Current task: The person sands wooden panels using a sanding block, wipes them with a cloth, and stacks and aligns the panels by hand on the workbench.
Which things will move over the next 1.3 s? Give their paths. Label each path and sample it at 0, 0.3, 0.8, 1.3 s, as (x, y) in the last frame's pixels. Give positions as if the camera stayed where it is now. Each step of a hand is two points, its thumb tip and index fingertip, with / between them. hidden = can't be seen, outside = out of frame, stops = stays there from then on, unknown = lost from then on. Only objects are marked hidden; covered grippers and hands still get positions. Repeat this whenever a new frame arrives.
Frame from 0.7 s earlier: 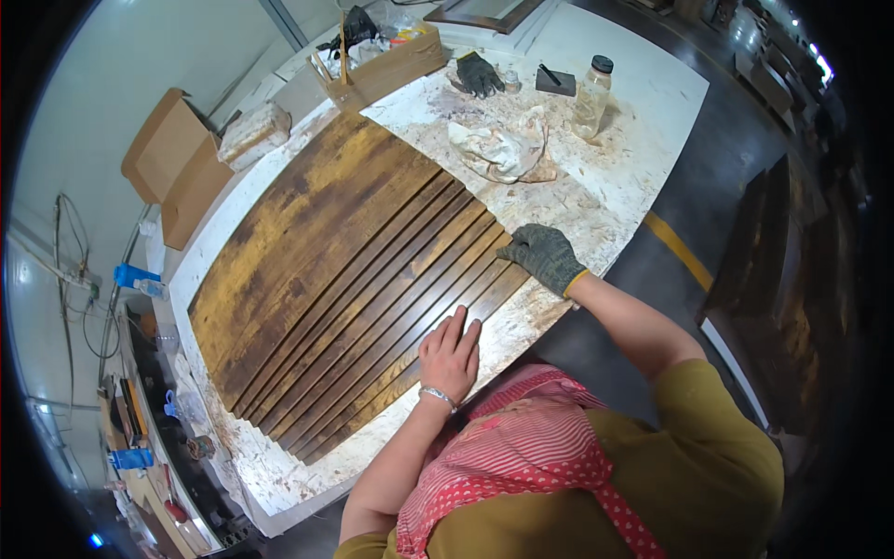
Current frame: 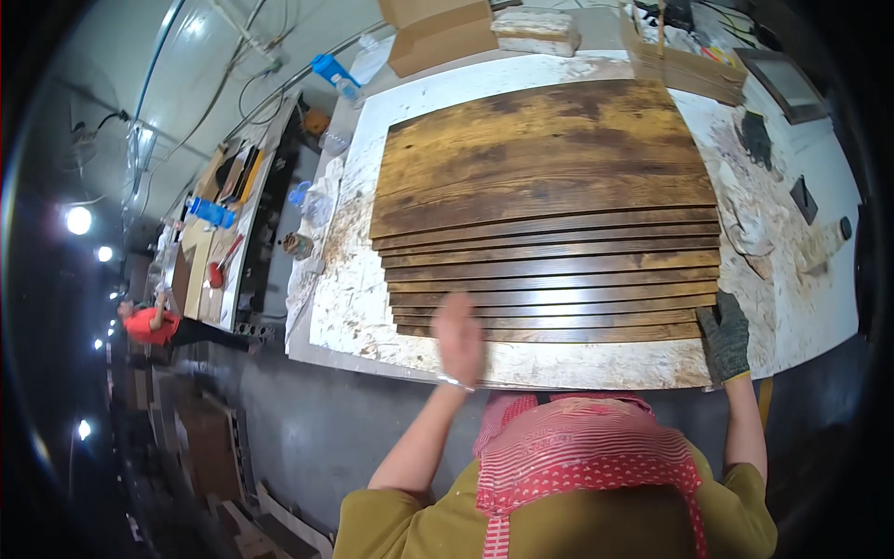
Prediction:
left hand: (474, 322)/(467, 298) (356, 284)/(348, 278) (374, 232)/(372, 232) (381, 237)/(377, 233)
right hand: (702, 312)/(711, 294) (717, 290)/(722, 272) (695, 202)/(702, 175) (699, 200)/(706, 174)

